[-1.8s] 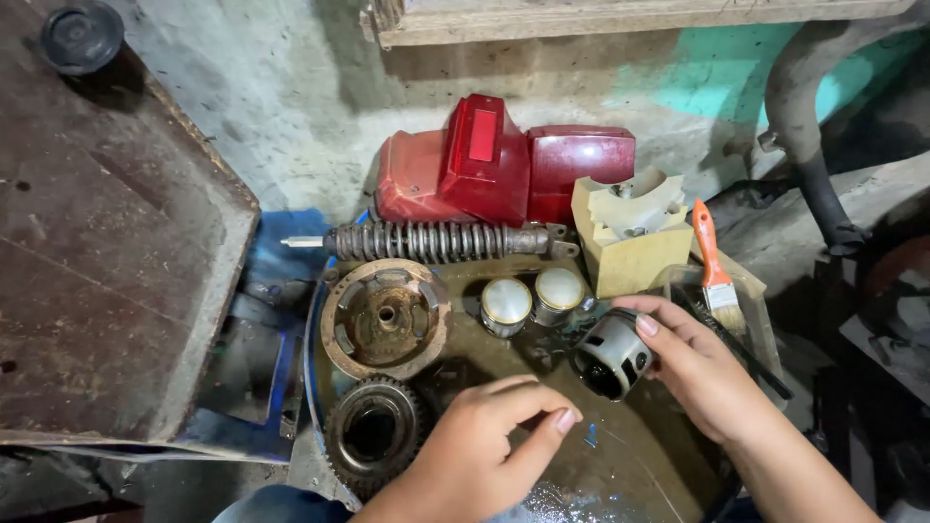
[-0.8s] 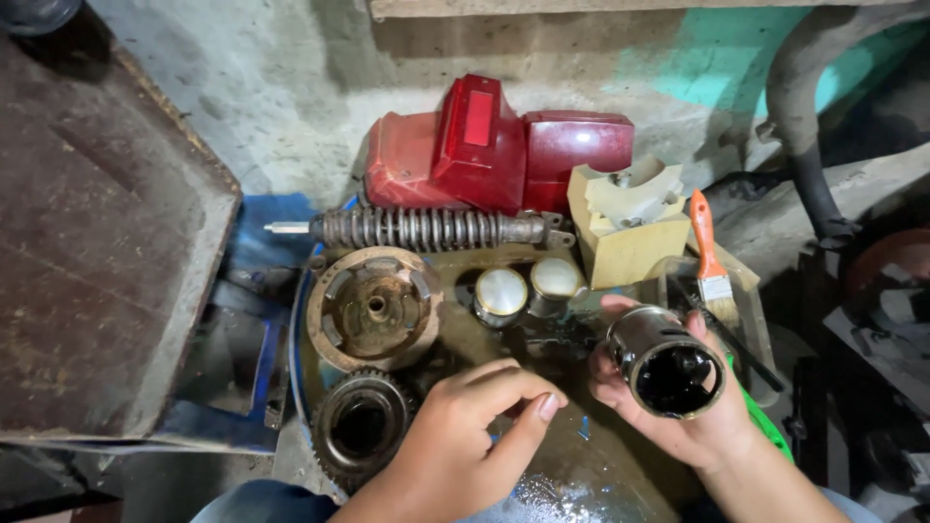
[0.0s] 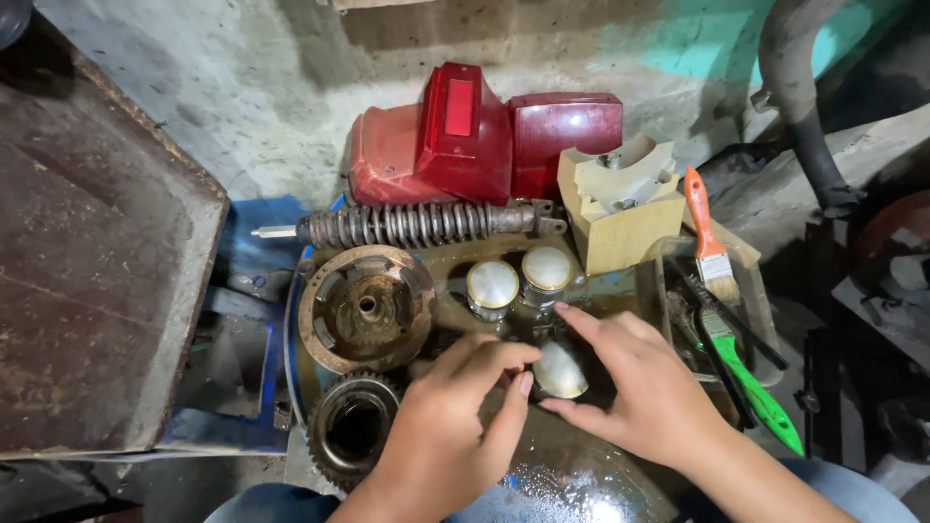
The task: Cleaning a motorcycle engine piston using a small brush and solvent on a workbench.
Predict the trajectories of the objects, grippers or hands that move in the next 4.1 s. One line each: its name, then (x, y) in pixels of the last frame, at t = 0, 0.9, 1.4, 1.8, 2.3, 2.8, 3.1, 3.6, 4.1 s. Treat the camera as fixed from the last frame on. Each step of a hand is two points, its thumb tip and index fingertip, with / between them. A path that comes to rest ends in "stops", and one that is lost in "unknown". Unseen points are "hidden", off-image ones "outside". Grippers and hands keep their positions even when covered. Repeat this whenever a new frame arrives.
dirty metal piston: (557, 372) (544, 388) (536, 387) (543, 365) (561, 371) (567, 394) (564, 388) (567, 389) (557, 380)
left hand: (522, 378)/(535, 358) (556, 421)/(546, 351) (555, 416)/(530, 373) (525, 388)/(505, 333) (546, 417)/(530, 343) (542, 434)/(556, 370) (540, 425)/(550, 368) (539, 430)/(556, 371) (525, 421)/(536, 350)
right hand: (548, 407)/(561, 304) (556, 429)/(539, 347) (547, 431)/(537, 361) (564, 411)/(557, 330) (589, 370)/(570, 331) (585, 365)/(555, 354) (576, 409)/(549, 353) (573, 412)/(552, 355) (589, 385)/(553, 343)

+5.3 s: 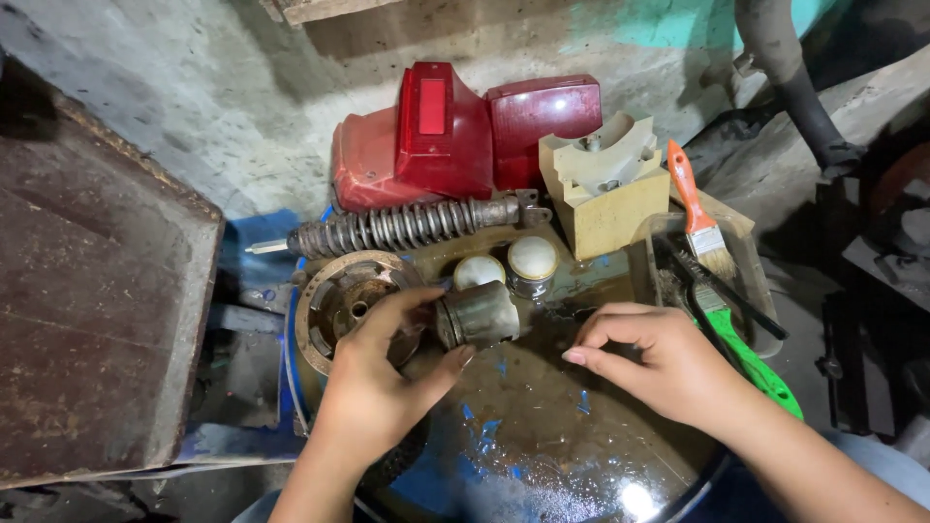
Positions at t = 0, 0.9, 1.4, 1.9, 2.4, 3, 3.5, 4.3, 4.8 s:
dirty metal piston: (478, 315) (495, 354) (501, 380) (505, 369) (510, 356) (505, 349) (501, 349) (476, 327) (480, 316)
small wire brush with thin black handle: (695, 312) (695, 312) (695, 312) (695, 312) (695, 312) (695, 312) (695, 312) (705, 310) (672, 288)
left hand: (464, 356)/(440, 298) (440, 370)/(459, 309) (428, 344)/(504, 330) (459, 336)/(499, 316) (479, 354)/(482, 306) (479, 350)/(480, 304) (471, 345)/(473, 301) (418, 313)/(454, 285) (429, 313)/(448, 282)
right hand: (570, 358)/(594, 369) (566, 365)/(559, 352) (576, 362)/(568, 347) (576, 358)/(570, 342) (716, 263)/(717, 255) (726, 294)/(716, 271) (735, 290)/(719, 267) (705, 319)/(708, 315) (690, 308)/(686, 288)

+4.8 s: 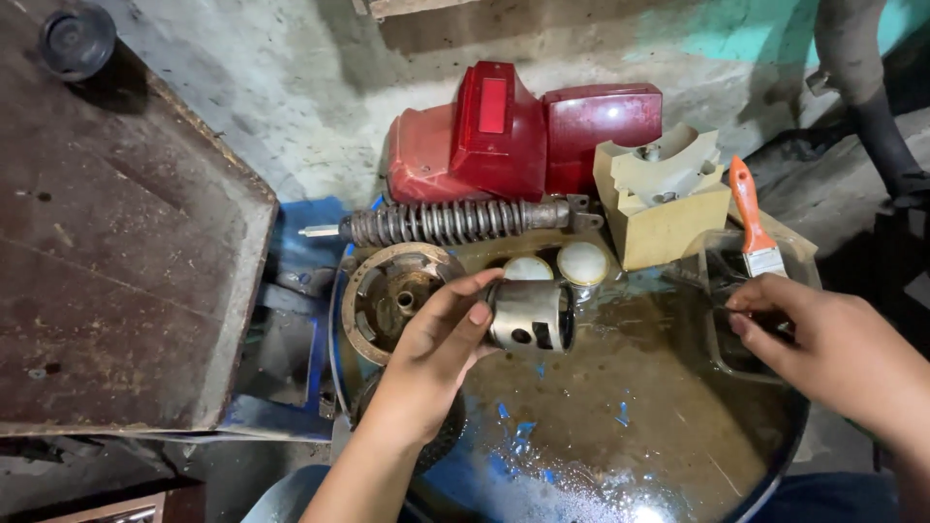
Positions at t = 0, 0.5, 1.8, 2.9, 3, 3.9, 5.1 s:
dirty metal piston: (529, 315) (522, 311) (587, 348) (590, 360) (581, 352) (568, 365) (568, 337)
small wire brush with thin black handle: (734, 305) (695, 310) (680, 344) (684, 352) (707, 343) (707, 322) (694, 318)
left hand: (481, 308)/(498, 279) (471, 292)/(500, 294) (555, 358)/(550, 320) (545, 358)/(561, 326) (529, 342)/(553, 315) (518, 334)/(554, 309) (569, 381)/(541, 311)
right hand: (741, 329)/(736, 309) (705, 336)/(705, 316) (664, 347)/(668, 344) (657, 359)/(663, 354) (683, 345)/(696, 350) (714, 334)/(723, 333) (697, 335)/(702, 322)

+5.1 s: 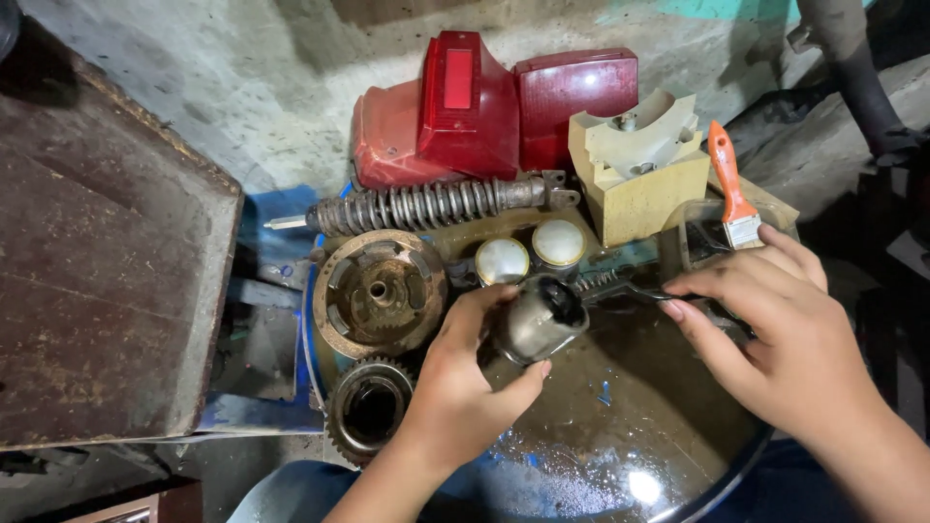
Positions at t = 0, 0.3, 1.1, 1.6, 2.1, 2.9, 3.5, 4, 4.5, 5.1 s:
dirty metal piston: (541, 320) (545, 329) (552, 331) (572, 368) (560, 379) (552, 369) (556, 376) (564, 380) (553, 378) (547, 390)
small wire brush with thin black handle: (661, 296) (664, 297) (660, 332) (633, 356) (617, 359) (608, 371) (626, 348) (658, 339) (655, 353) (663, 385)
left hand: (543, 365)/(512, 294) (543, 369)/(523, 305) (546, 362)/(515, 335) (564, 409)/(555, 352) (539, 402)/(534, 375) (548, 407)/(523, 368) (560, 425)/(526, 367) (554, 420)/(527, 371) (537, 403)/(525, 373) (526, 397)/(512, 401)
right hand: (671, 310)/(675, 297) (672, 312)/(673, 300) (659, 344)/(675, 333) (617, 358)/(625, 353) (620, 369)/(628, 359) (641, 363)/(631, 376) (651, 337)/(642, 364) (659, 340)/(680, 341) (658, 359)/(678, 351) (684, 404)/(682, 373)

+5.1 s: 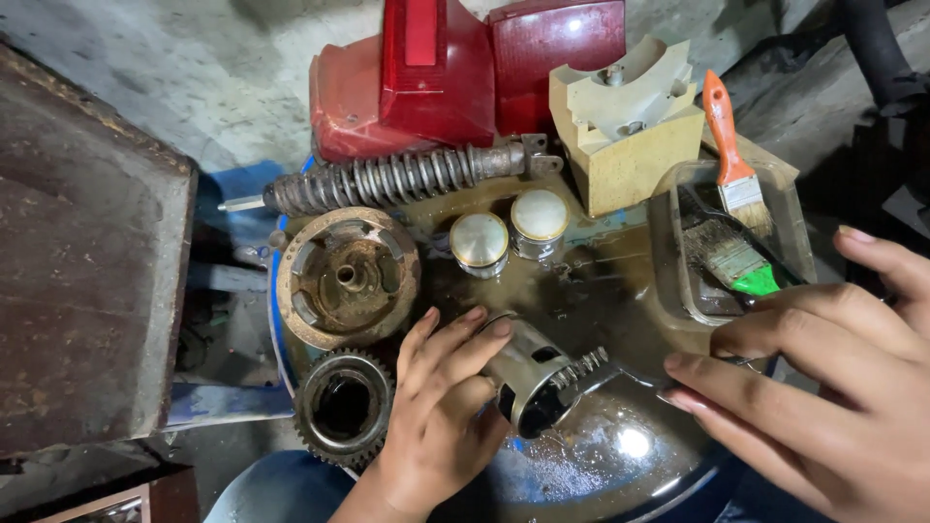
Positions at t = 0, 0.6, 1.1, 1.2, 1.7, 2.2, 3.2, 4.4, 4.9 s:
dirty metal piston: (529, 379) (538, 367) (540, 363) (540, 364) (539, 367) (533, 361) (529, 352) (540, 357) (543, 363)
small wire brush with thin black handle: (654, 386) (779, 220) (735, 271) (710, 282) stops
small black bristle brush: (748, 237) (757, 234) (761, 233) (761, 233) (769, 213) (761, 186) (711, 291) (622, 321) (649, 383)
left hand: (507, 387)/(492, 393) (520, 392)/(502, 380) (525, 384)/(507, 365) (524, 384)/(511, 362) (524, 389)/(504, 367) (524, 385)/(493, 362) (522, 373)/(486, 351) (523, 380)/(509, 356) (525, 379)/(515, 355)
right hand: (676, 395)/(674, 363) (805, 235)/(802, 214) (767, 237)/(765, 230) (771, 237)/(778, 232) (780, 226)/(781, 205) (777, 207)/(770, 205) (749, 302)/(744, 274) (611, 338)/(599, 318) (623, 385)/(594, 353)

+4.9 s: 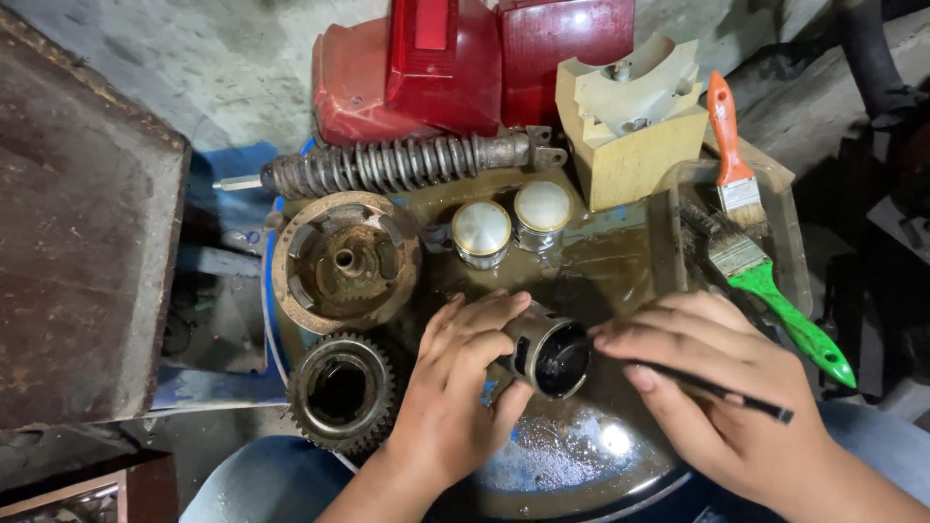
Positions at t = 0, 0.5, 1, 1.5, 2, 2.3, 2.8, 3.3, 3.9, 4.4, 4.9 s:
dirty metal piston: (546, 353) (547, 364) (550, 360) (551, 355) (543, 335) (552, 346) (559, 350) (555, 349) (541, 343) (529, 354) (534, 361)
small black bristle brush: (661, 372) (639, 433) (618, 442) (611, 397) (646, 322) (616, 350) (646, 362) (605, 352) (625, 317) (630, 297) (613, 306)
left hand: (528, 369)/(520, 344) (514, 378)/(520, 365) (518, 376)/(519, 365) (537, 374)/(525, 347) (533, 370)/(516, 336) (542, 382)/(524, 350) (543, 377)/(518, 351) (542, 374)/(522, 349) (536, 381)/(522, 343) (531, 391)/(513, 341) (539, 398)/(517, 347)
right hand: (631, 375)/(603, 343) (626, 432)/(578, 395) (590, 417)/(563, 383) (587, 389)/(566, 365) (635, 326)/(601, 317) (595, 358)/(574, 339) (613, 366)/(590, 346) (585, 357)/(568, 338) (609, 324)/(589, 316) (621, 301)/(600, 292) (604, 313)/(584, 305)

